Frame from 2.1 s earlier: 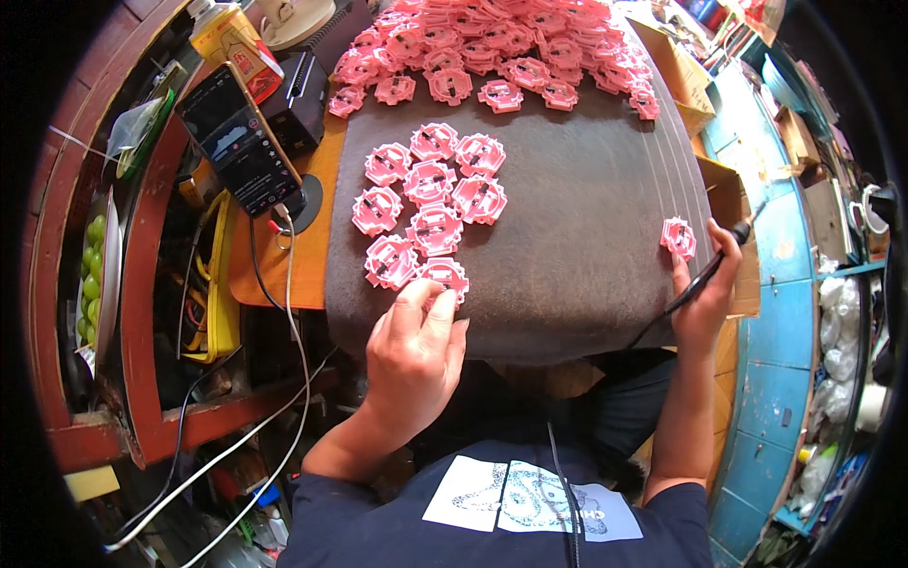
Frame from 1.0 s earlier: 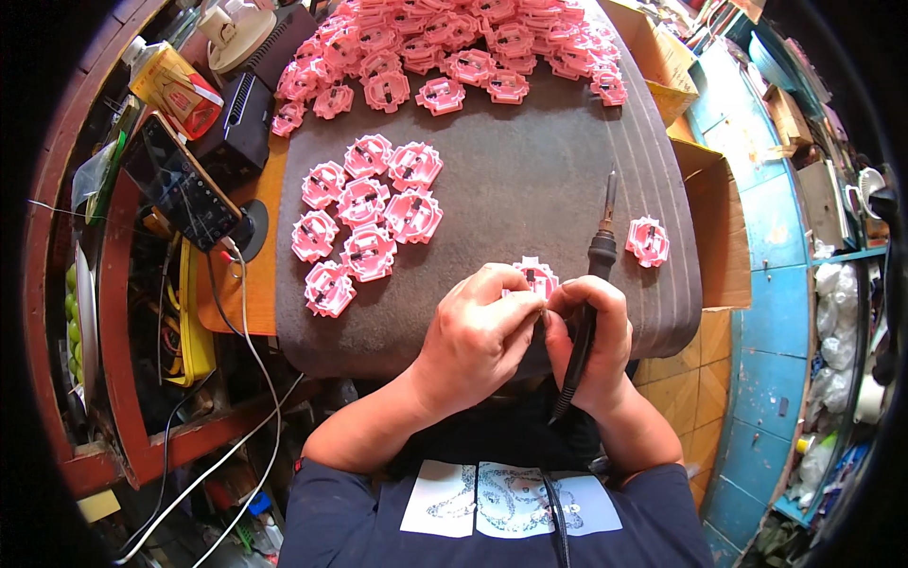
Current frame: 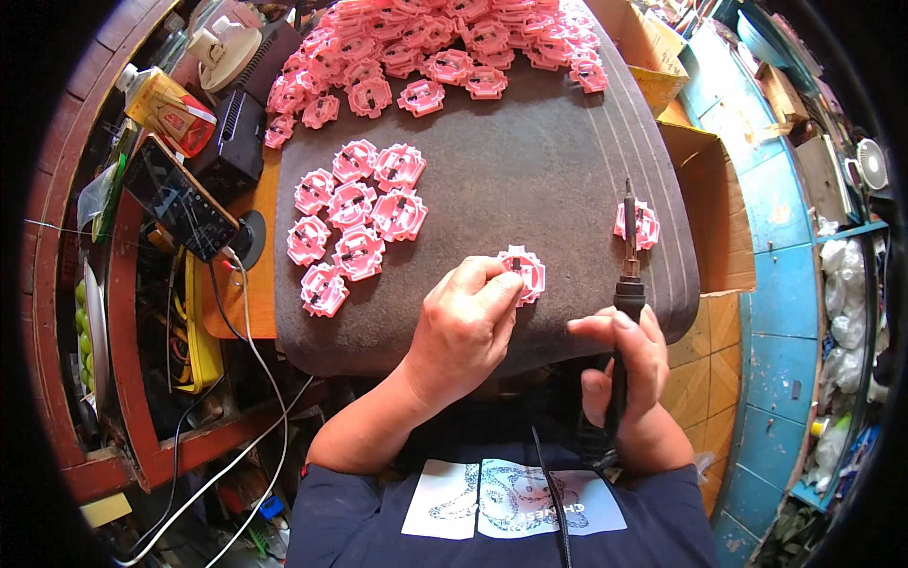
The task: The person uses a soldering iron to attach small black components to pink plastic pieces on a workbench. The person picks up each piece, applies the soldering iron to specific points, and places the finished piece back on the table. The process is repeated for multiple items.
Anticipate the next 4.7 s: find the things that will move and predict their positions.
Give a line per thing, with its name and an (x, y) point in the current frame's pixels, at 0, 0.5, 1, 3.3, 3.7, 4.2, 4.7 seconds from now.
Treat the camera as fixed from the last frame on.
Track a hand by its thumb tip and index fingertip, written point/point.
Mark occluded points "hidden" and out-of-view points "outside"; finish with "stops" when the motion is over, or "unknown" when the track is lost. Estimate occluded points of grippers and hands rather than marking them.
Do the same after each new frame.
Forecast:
black soldering iron: (629, 301) (580, 359) (574, 365) (574, 240) (574, 240) (581, 226) (594, 258)
pink plastic piece: (521, 274) (524, 274) (524, 275) (524, 274) (523, 275) (530, 265) (592, 222)
pink plastic piece: (399, 214) (399, 214) (399, 214) (399, 214) (399, 214) (402, 214) (512, 267)
right hand: (566, 378)/(599, 317) (572, 395)/(585, 370) (570, 395)/(578, 374) (525, 307)/(540, 252) (524, 307)/(539, 252) (537, 292)/(550, 237) (542, 318)/(558, 280)

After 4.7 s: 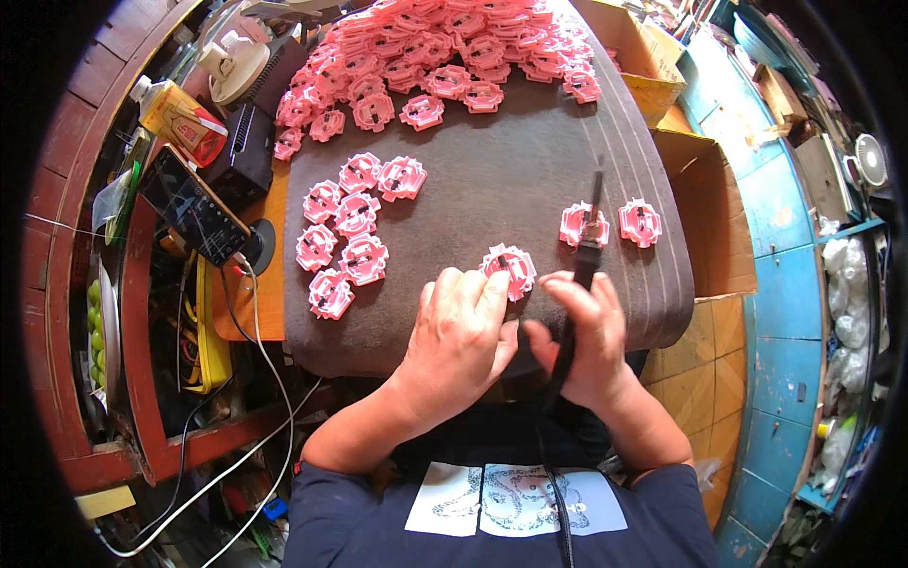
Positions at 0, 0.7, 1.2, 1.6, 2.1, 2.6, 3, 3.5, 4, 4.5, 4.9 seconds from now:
black soldering iron: (586, 261) (572, 241) (591, 256) (569, 268) (612, 287) (567, 356) (565, 358) (593, 330) (567, 234) stops
left hand: (507, 329)/(504, 274) (515, 305)/(524, 285) (518, 297)/(525, 282) (516, 297)/(521, 281) stops
right hand: (537, 321)/(550, 282) (530, 305)/(538, 266) (539, 305)/(546, 274) (526, 321)/(528, 289) (559, 359)/(596, 303) (560, 399)/(557, 366) (557, 400)/(555, 369) (573, 373)/(587, 343) (519, 305)/(537, 250) stops

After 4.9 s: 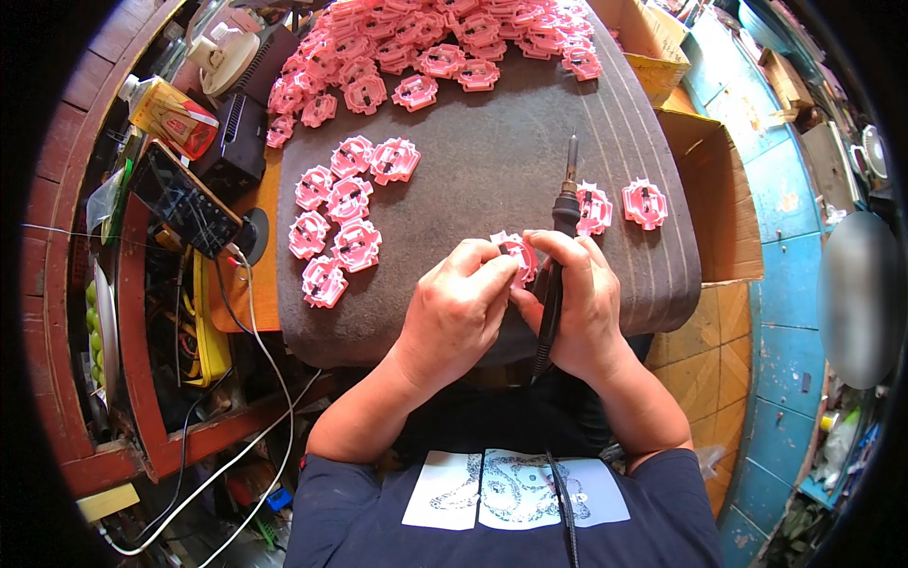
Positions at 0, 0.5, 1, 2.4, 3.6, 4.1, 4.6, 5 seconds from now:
black soldering iron: (565, 219) (577, 204) (573, 243) (566, 266) (557, 362) (556, 363) (592, 287) (561, 235)
pink plastic piece: (514, 258) (525, 236) (556, 205) stops
pink plastic piece: (356, 244) (368, 240) (505, 265) (512, 265) stops
left hand: (508, 283)/(514, 267) (383, 266)/(376, 243) (498, 307)/(514, 279) (513, 293)/(516, 276) stops
right hand: (516, 292)/(532, 236) (534, 265)/(543, 211) (529, 299)/(535, 275) (523, 311)/(528, 289) (547, 405)/(539, 378) (547, 408)/(538, 379) (569, 323)/(570, 297) (529, 304)/(536, 247)

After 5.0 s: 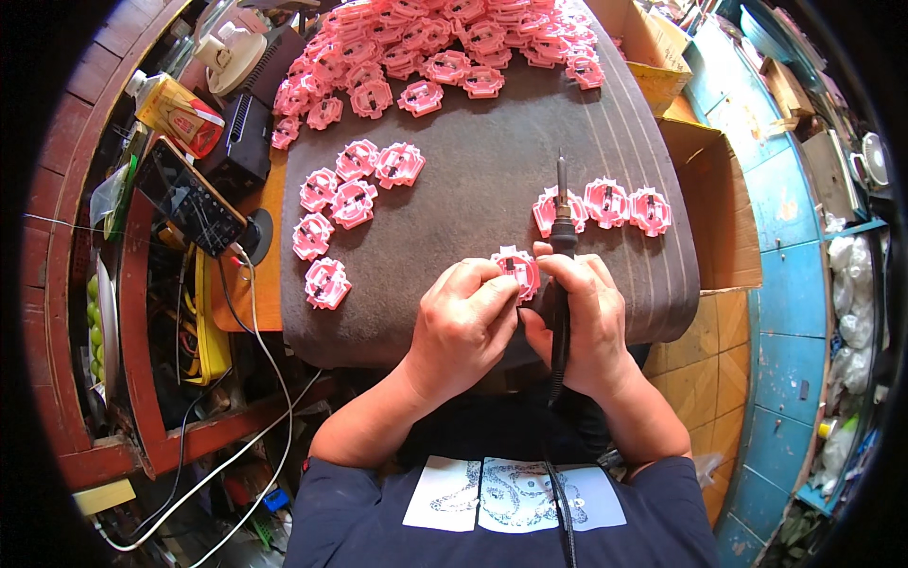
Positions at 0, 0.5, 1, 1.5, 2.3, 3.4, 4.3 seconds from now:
black soldering iron: (563, 241) (554, 240) (554, 240) (554, 224) (566, 257) (568, 277) (574, 353)
pink plastic piece: (515, 273) (514, 273) (514, 272) (514, 259) (564, 216) stops
pink plastic piece: (399, 165) (399, 165) (399, 165) (406, 160) (512, 282) (527, 272) (526, 274)
left hand: (513, 301)/(516, 284) (514, 299)/(517, 282) (511, 297)/(516, 280) (418, 187)/(408, 166) (512, 316)/(507, 291) (524, 294)/(532, 278) (515, 294)/(521, 283)
right hand: (531, 309)/(538, 253) (527, 303)/(531, 252) (524, 303)/(534, 254) (529, 284)/(531, 234) (540, 300)/(541, 278) (532, 320)/(533, 296) (552, 391)/(552, 376)

